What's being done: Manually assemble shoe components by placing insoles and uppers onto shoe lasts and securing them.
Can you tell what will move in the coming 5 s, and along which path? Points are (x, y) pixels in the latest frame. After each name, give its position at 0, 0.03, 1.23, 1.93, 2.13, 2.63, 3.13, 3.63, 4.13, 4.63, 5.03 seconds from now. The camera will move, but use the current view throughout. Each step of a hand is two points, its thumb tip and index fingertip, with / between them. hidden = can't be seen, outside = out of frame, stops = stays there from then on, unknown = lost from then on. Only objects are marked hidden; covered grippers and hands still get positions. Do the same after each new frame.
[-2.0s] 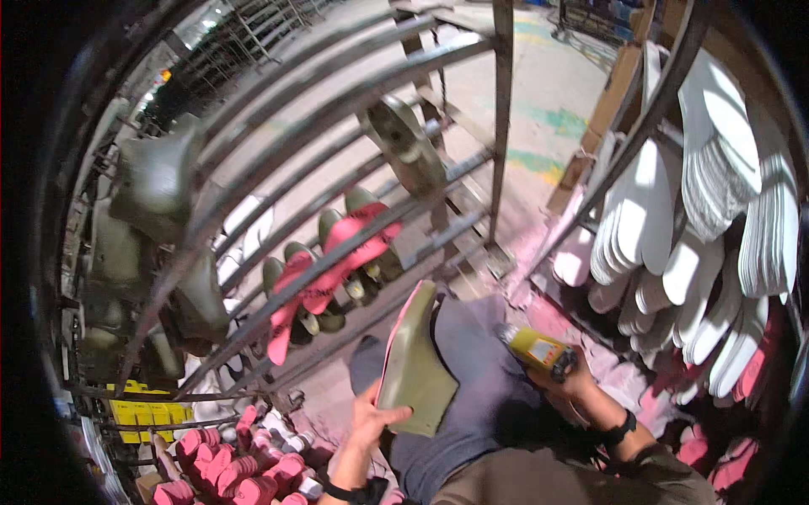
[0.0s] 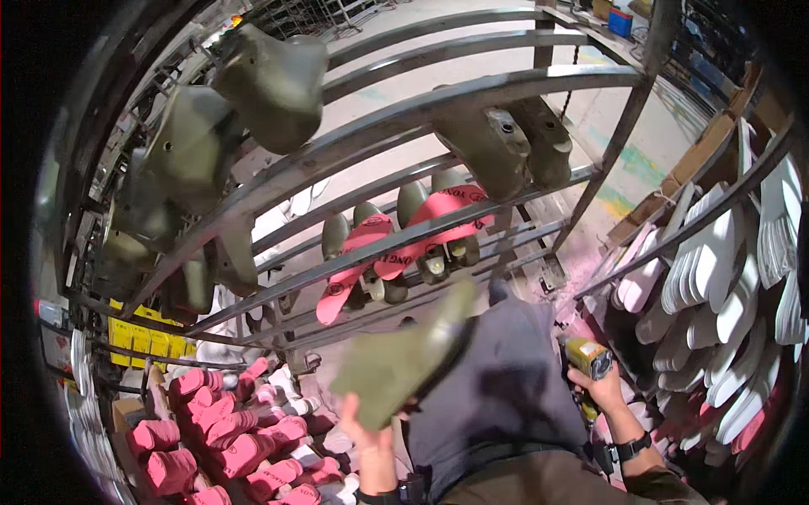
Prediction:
yellow pneumatic staple gun: (587, 357) (587, 354) (559, 321) (563, 325) (566, 326) (567, 378) (550, 392) (572, 370) (587, 380) (589, 367) (589, 369)
olive green shoe last: (398, 360) (422, 365) (488, 355) (482, 345) (482, 331) (467, 330) (478, 339) (473, 360) (419, 183) (418, 174) (418, 174)
pink printed insole: hidden hidden (445, 319) (493, 353) (496, 347) (483, 346) (497, 352) (458, 325) hidden hidden hidden
left hand: (345, 394)/(361, 369) (364, 391)/(382, 373) (421, 370)/(404, 338) (448, 395)/(440, 362) (439, 388)/(434, 350) (434, 383)/(430, 346) (445, 393)/(444, 356) (460, 402)/(454, 376) (389, 206)/(442, 202) (261, 288)/(243, 286) (255, 290)/(237, 285)
right hand: (570, 375)/(576, 362) (569, 372)/(575, 357) (543, 340)/(552, 331) (547, 344)/(557, 324) (550, 346)/(559, 324) (571, 397)/(567, 364) (550, 416)/(546, 380) (567, 395)/(571, 371) (577, 399)/(579, 379) (578, 390)/(582, 376) (576, 391)/(581, 374)

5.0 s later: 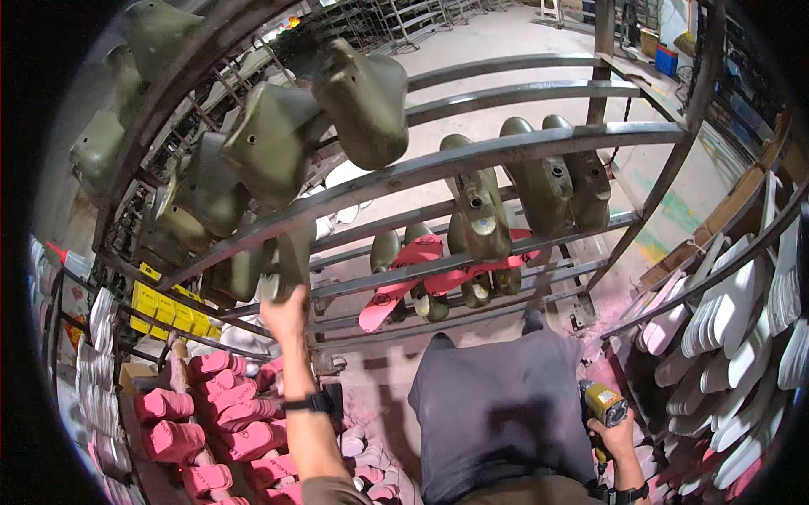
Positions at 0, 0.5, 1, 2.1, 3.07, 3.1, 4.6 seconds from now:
yellow pneumatic staple gun: (604, 404) (603, 377) (583, 352) (600, 361) (582, 427) (581, 429) (603, 418)
olive green shoe last: (288, 260) (493, 399) (503, 392) (521, 374) (516, 372) (517, 372) (429, 258)
pink printed insole: (399, 280) (399, 280) (398, 274) (527, 393) (525, 389) (526, 390) hidden
left hand: (298, 288)/(280, 280) (432, 401)/(443, 398) (385, 324)/(365, 297) (463, 418)/(477, 386) (460, 414)/(477, 376) (460, 415)/(477, 376) (396, 292)/(429, 278)
right hand: (590, 424)/(596, 409) (584, 391)/(594, 378) (566, 370)/(578, 354) (582, 379)/(590, 358) (580, 448)/(580, 412) (579, 449)/(579, 413) (591, 439)/(597, 420)

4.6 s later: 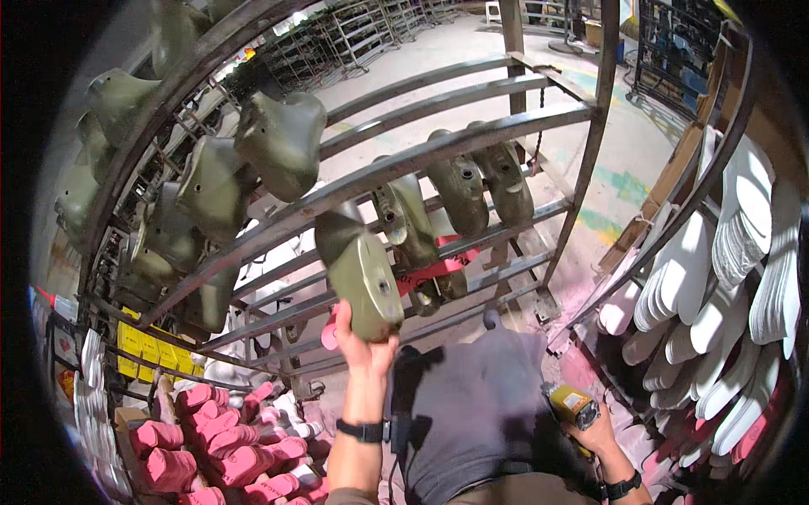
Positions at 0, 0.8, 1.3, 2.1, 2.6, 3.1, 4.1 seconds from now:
yellow pneumatic staple gun: (573, 405) (567, 386) (565, 389) (561, 367) (542, 346) (542, 347) (566, 359)
olive green shoe last: (360, 271) (353, 246) stops
olive green shoe last: (217, 293) (217, 293) (217, 293) (463, 405) (463, 379) (493, 380) (483, 369)
pink printed insole: (436, 263) (436, 263) (436, 263) (436, 263) (431, 264) (457, 365) (487, 377)
left hand: (337, 306)/(367, 291) (204, 327)/(190, 332) (228, 305)/(215, 300) (398, 411)/(409, 405) (401, 307)/(390, 282) (418, 408)/(409, 373) (425, 413)/(427, 376)
right hand: (563, 428)/(567, 408) (558, 412)/(575, 388) (555, 414)/(566, 394) (545, 384)/(557, 370) (525, 362)/(537, 347) (523, 366)/(533, 349) (552, 381)/(558, 360)

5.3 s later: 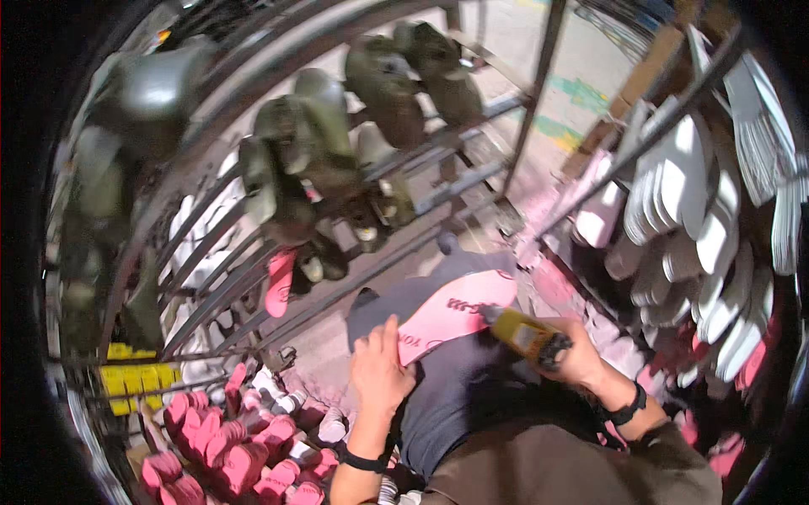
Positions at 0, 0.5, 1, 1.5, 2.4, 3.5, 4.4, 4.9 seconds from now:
yellow pneumatic staple gun: (527, 337) (543, 316) (555, 317) (558, 298) (545, 295) (522, 267) (555, 309) (522, 359)
olive green shoe last: (436, 303) (294, 337) (228, 217) (224, 233) stops
olive green shoe last: (142, 309) (142, 309) (142, 309) (142, 309) (277, 387) (441, 333) (456, 299) (449, 302)
pink printed insole: (453, 311) (249, 312) hidden hidden hidden hidden hidden hidden
pink printed insole: (279, 280) (279, 280) (279, 280) (279, 280) (279, 280) (360, 304) (467, 321) (468, 318)
left hand: (408, 366)/(394, 319) (330, 398)/(324, 351) (231, 257)/(261, 230) (163, 340)/(152, 349) (272, 436)/(274, 410) (362, 366)/(335, 337) (408, 370)/(409, 325) (411, 366)/(412, 323)
right hand: (525, 367)/(520, 333) (540, 343)/(543, 325) (547, 345)/(554, 326) (553, 328)/(571, 294) (537, 325)/(543, 307) (505, 289)/(516, 265) (545, 335)/(546, 303) (524, 379)/(517, 343)

